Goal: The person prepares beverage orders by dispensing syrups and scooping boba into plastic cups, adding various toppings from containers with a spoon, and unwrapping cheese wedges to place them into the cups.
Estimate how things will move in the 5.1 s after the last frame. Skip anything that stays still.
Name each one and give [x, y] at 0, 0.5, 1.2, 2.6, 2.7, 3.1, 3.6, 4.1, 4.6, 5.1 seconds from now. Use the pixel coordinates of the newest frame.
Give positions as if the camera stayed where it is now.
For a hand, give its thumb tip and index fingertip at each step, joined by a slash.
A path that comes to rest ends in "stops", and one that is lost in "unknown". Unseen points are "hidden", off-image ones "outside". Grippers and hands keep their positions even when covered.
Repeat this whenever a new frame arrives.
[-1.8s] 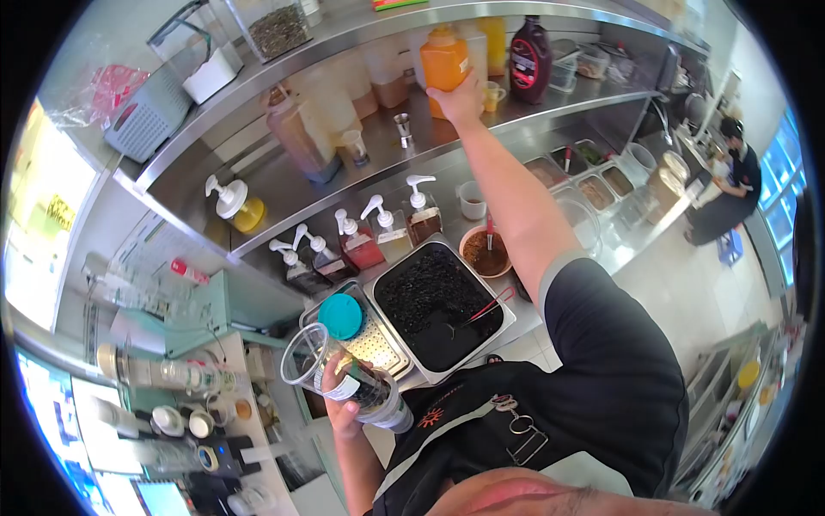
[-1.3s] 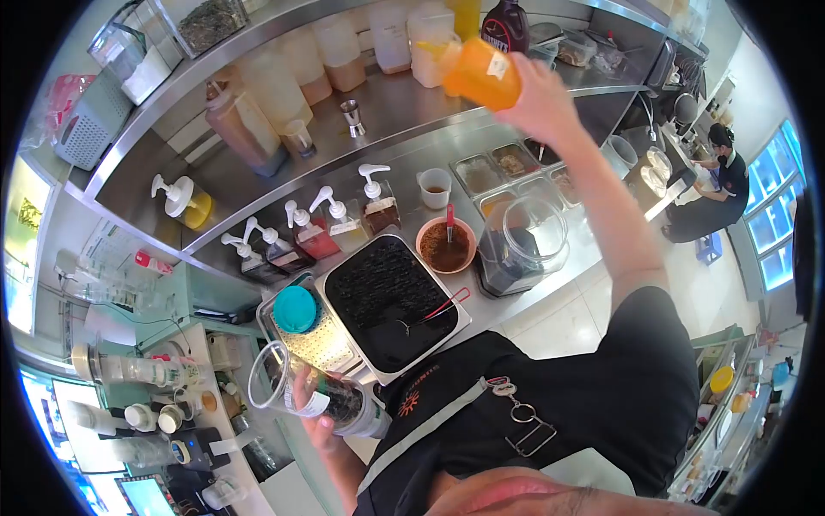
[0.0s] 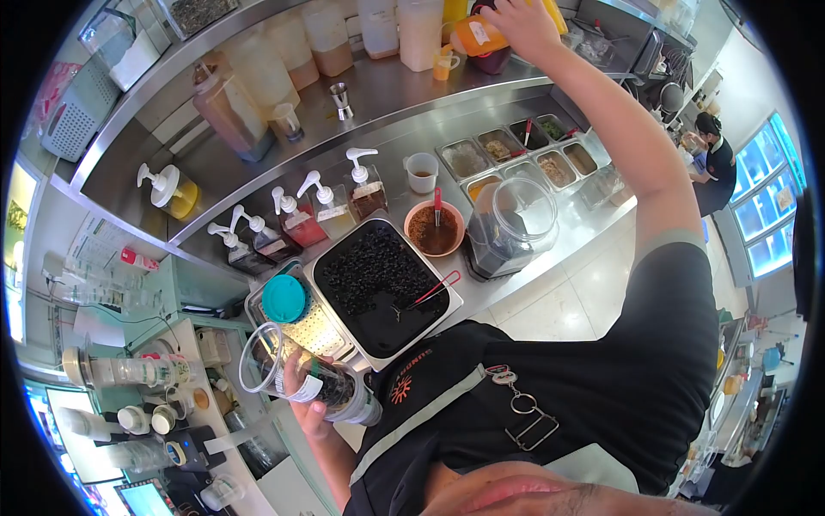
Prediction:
orange squeeze bottle: [503, 30] [506, 34] [485, 69] [408, 47] [408, 47] [408, 47] [408, 47] [408, 47] hidden hidden
small measuring cup: [442, 64] [442, 64] [442, 64] [453, 42] [453, 48] [468, 47] [458, 70] hidden hidden hidden
clear labeled plastic cup: [295, 370] [294, 370] [296, 366] [433, 129] [440, 123] [451, 108] [420, 99] [517, 175] [656, 452] [689, 509]
clear labeled plastic cup: [351, 397] [350, 399] [351, 397] [448, 196] [456, 194] [467, 182] [455, 180] [524, 278] [568, 444] [639, 459]
left hand: [319, 405]/[296, 347] [318, 405]/[294, 349] [323, 400]/[298, 342] [457, 171]/[421, 131] [464, 165]/[429, 123] [476, 146]/[442, 104] [436, 134]/[424, 102] [524, 231]/[514, 174] [592, 439]/[583, 428] [645, 462]/[646, 440]
right hand: [504, 24]/[498, 15] [513, 32]/[497, 17] [475, 82]/[499, 59] [494, 76]/[486, 65] [501, 75]/[498, 71] [514, 78]/[512, 68] [464, 56]/[464, 65] [584, 127]/[561, 98] [662, 461]/[661, 456] [688, 511]/[689, 510]

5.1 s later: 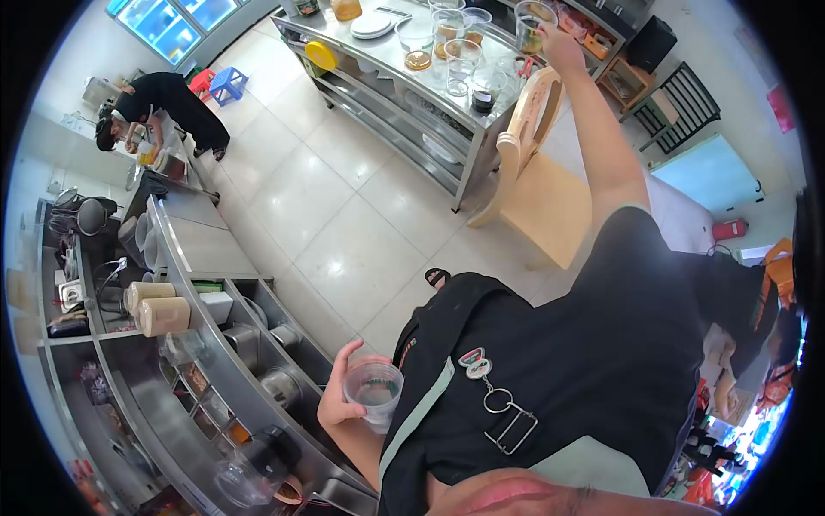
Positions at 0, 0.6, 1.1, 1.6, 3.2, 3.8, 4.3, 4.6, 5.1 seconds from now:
clear labeled plastic cup: [535, 28] [516, 55] [490, 62] hidden hidden [498, 80] [492, 86] hidden hidden
clear labeled plastic cup: [374, 390] [397, 302] [400, 284] hidden [406, 286] [410, 289] [413, 291] [372, 265] [324, 447]
left hand: [365, 415]/[359, 338] [383, 316]/[396, 280] [386, 297]/[406, 268] unknown
right hand: [538, 31]/[538, 26] [530, 58]/[533, 57] [470, 45]/[473, 21] [480, 63]/[474, 30] [508, 70]/[506, 60] [519, 62]/[503, 39] [513, 74]/[491, 48] [417, 142]/[394, 136] [288, 443]/[303, 434]

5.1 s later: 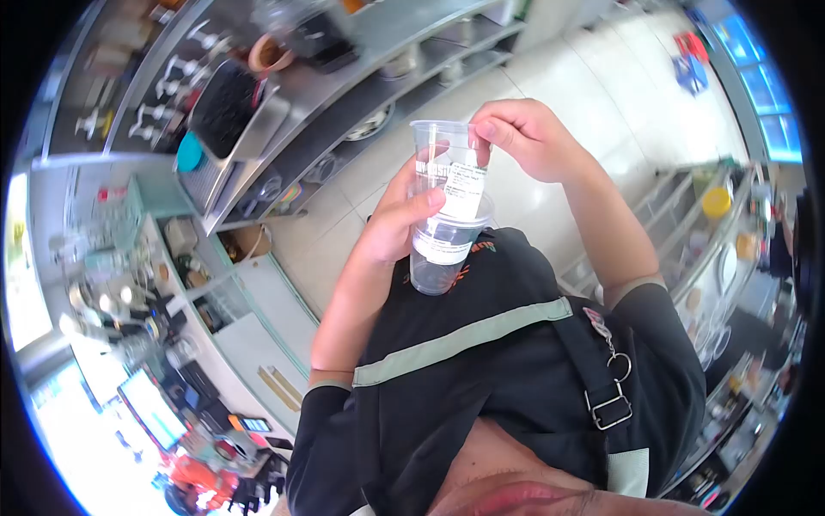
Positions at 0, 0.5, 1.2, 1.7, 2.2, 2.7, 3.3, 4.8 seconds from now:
clear labeled plastic cup: [450, 170] [198, 169] [160, 113] [146, 137] [146, 141] [147, 134] [196, 163] [187, 173]
clear labeled plastic cup: [446, 239] [222, 219] [169, 133] [153, 161] [155, 165] [164, 152] hidden hidden
red-handled strainer ladle: hidden [162, 141] [225, 97] [222, 108] [231, 127] [231, 134] [217, 120] [225, 134]
left hand: [437, 193]/[444, 147] [189, 192]/[222, 145] [146, 128]/[169, 104] [134, 154]/[155, 127] [135, 155]/[155, 132] [144, 141]/[151, 133] [196, 179]/[186, 163] [194, 180]/[180, 173]
right hand: [479, 125]/[479, 146] [176, 139]/[191, 148] [232, 93]/[230, 89] [241, 89]/[247, 89] [246, 107]/[252, 108] [249, 112]/[255, 114] [246, 103]/[246, 106] [243, 109]/[245, 117]

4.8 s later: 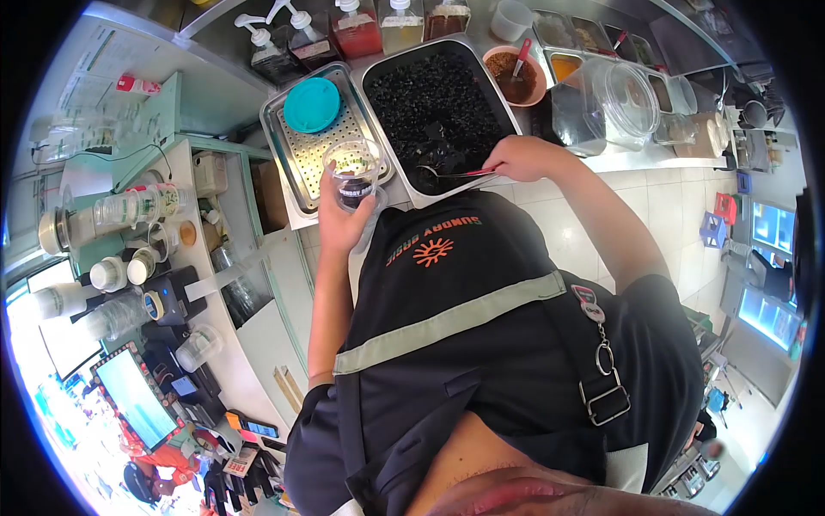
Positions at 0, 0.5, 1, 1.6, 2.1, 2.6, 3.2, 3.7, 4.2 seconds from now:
clear labeled plastic cup: [353, 175] [393, 168] [382, 165] [596, 335] [627, 493] hidden hidden hidden hidden
clear labeled plastic cup: hidden hidden hidden [528, 345] [601, 403] [625, 405] [631, 387] [550, 311] [530, 163]
clear labeled plastic cup: hidden hidden hidden hidden hidden hidden [603, 410] [530, 375] [543, 245]
red-handled strainer ladle: [458, 174] [459, 149] [471, 165] hidden hidden hidden hidden [501, 144] [501, 144]
left hand: [369, 198]/[333, 163] [390, 200]/[370, 152] [391, 198]/[363, 154] [555, 346]/[587, 298] [608, 414]/[614, 381] [627, 420]/[636, 379] [626, 410]/[636, 355] [559, 347]/[542, 289] [545, 194]/[517, 146]
right hand: [504, 169]/[491, 171] [529, 185]/[510, 171] [508, 196]/[494, 182] [605, 370]/[605, 361] [619, 492]/[621, 492] [601, 473]/[604, 473] [639, 400]/[635, 395] [587, 285]/[571, 279] [564, 139]/[542, 131]

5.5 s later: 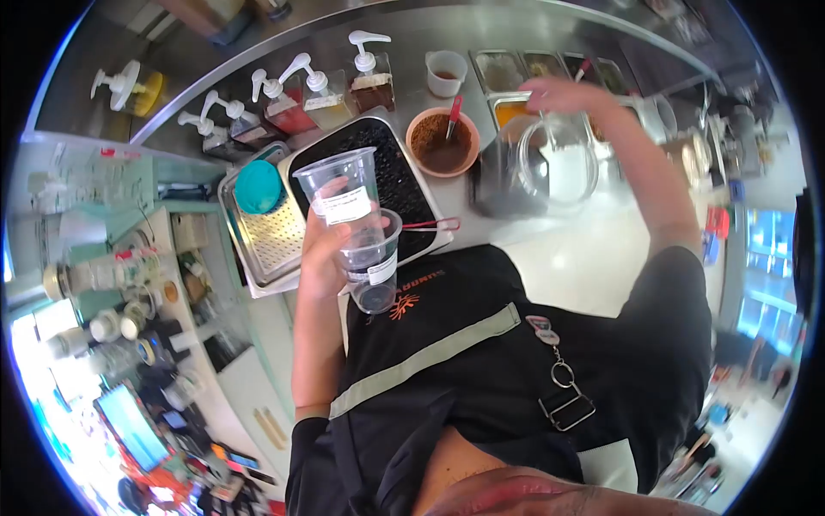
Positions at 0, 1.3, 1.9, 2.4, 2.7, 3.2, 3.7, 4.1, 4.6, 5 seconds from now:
clear labeled plastic cup: [343, 197] [395, 257] [437, 177] [435, 136] [428, 176] [421, 212] [439, 137] [415, 149] [405, 171] [580, 281]
clear labeled plastic cup: [371, 264] [446, 280] hidden hidden hidden hidden [457, 214] [466, 212] [451, 257] [527, 392]
red-handled metal spoon: [452, 121] [457, 127] [468, 102] [475, 100] [452, 96] [453, 132] [484, 107] [458, 105] [454, 129] [454, 129]
left hand: [343, 226]/[345, 179] [425, 269]/[372, 255] [452, 205]/[410, 172] [462, 160]/[407, 135] [455, 193]/[402, 173] [448, 233]/[399, 218] [464, 159]/[419, 138] [445, 168]/[410, 140] [429, 208]/[409, 148] [557, 319]/[555, 255]
right hand: [527, 106]/[519, 94] [459, 118]/[457, 124] [485, 71]/[477, 82] [524, 95]/[506, 86] [484, 69]/[470, 75] [463, 107]/[459, 114] [522, 100]/[502, 96] [488, 78]/[477, 85] [526, 84]/[520, 76] [566, 336]/[577, 319]

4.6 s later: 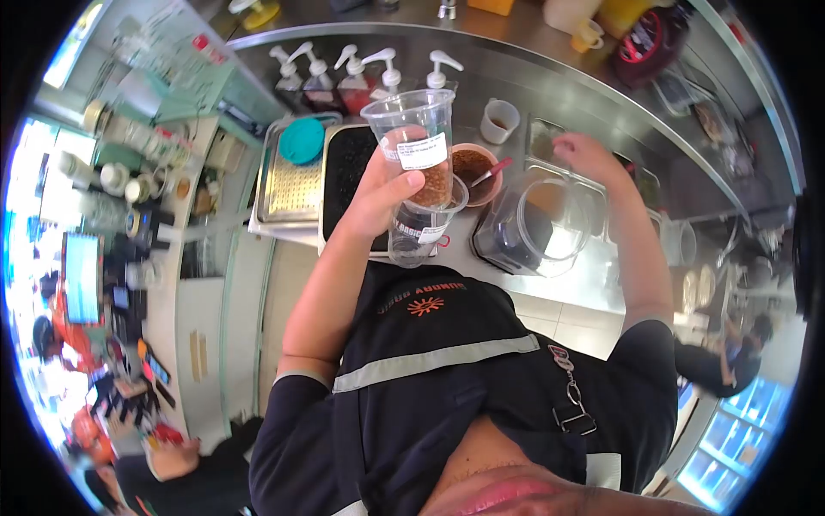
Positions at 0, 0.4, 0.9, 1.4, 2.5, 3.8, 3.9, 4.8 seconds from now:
clear labeled plastic cup: [415, 144] [528, 308] outside outside hidden hidden hidden hidden
clear labeled plastic cup: [420, 228] [438, 403] [446, 505] outside [448, 487] [270, 191] [262, 191] [247, 225]
red-handled strainer ladle: hidden hidden hidden hidden hidden [376, 216] [398, 209] [393, 228]
left hand: [418, 174]/[427, 135] [494, 342]/[515, 283] outside/[494, 505] outside [436, 472]/[479, 464] [217, 155]/[260, 141] [212, 156]/[257, 142] [215, 201]/[252, 196]
right hand: [556, 147]/[556, 140] [495, 354]/[511, 340] outside outside [429, 498]/[470, 474] [411, 230]/[413, 233] [426, 240]/[429, 243] [407, 251]/[410, 245]

